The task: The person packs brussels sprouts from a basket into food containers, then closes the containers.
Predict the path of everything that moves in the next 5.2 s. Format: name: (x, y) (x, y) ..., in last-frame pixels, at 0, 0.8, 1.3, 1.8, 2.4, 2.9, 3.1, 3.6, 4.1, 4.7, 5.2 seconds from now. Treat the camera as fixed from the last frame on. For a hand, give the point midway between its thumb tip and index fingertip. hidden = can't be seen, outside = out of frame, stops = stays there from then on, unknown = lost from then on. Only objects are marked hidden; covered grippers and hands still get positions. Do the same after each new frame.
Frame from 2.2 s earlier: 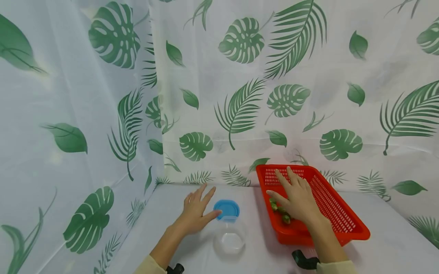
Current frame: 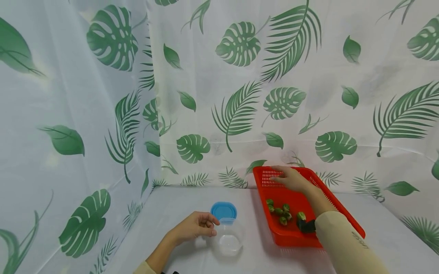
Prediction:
green brussels sprout: (270, 202) (270, 202) (270, 202) (270, 202) (270, 202) (270, 202) (271, 203) (271, 202) (271, 202) (272, 194) (271, 179)
right hand: (277, 173) (279, 182) (278, 191) (277, 199) (277, 201) (277, 201) (277, 201) (277, 202) (277, 201) (277, 194) (275, 178)

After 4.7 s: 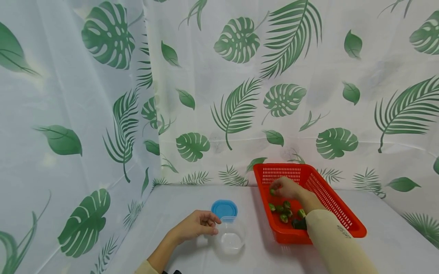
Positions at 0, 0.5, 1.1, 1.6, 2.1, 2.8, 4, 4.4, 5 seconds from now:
green brussels sprout: (272, 192) (271, 177) (268, 164) (259, 158) (255, 158) (251, 167) (245, 185) (240, 191) (235, 200)
right hand: (277, 191) (276, 176) (275, 164) (267, 158) (263, 157) (260, 168) (253, 186) (248, 191) (243, 200)

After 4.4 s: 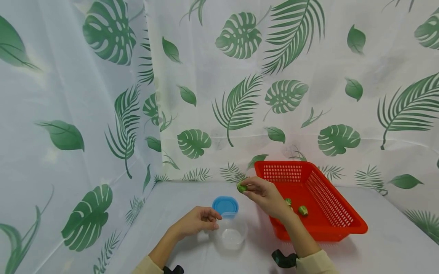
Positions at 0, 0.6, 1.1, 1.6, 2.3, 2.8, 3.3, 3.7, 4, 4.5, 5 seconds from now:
green brussels sprout: (241, 187) (236, 197) (231, 212) (230, 216) (228, 223) (227, 226) (226, 228) (226, 229) (225, 231) stops
right hand: (249, 188) (244, 197) (238, 212) (236, 217) (234, 224) (233, 227) (232, 229) (232, 230) stops

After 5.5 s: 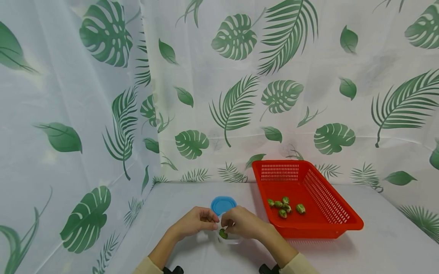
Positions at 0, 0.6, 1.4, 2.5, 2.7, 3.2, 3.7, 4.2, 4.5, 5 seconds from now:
right hand: (230, 230) (231, 225) (236, 209) (249, 177) (252, 175) (260, 170) (265, 169) (269, 170) (273, 172) (277, 173)

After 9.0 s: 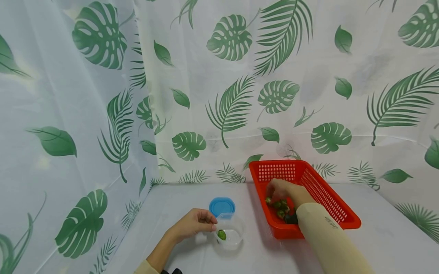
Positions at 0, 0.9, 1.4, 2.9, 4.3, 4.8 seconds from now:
green brussels sprout: (268, 201) (268, 200) (268, 197) (265, 172) (251, 155) (245, 152)
right hand: (274, 200) (274, 200) (274, 196) (269, 172) (257, 155) (250, 152)

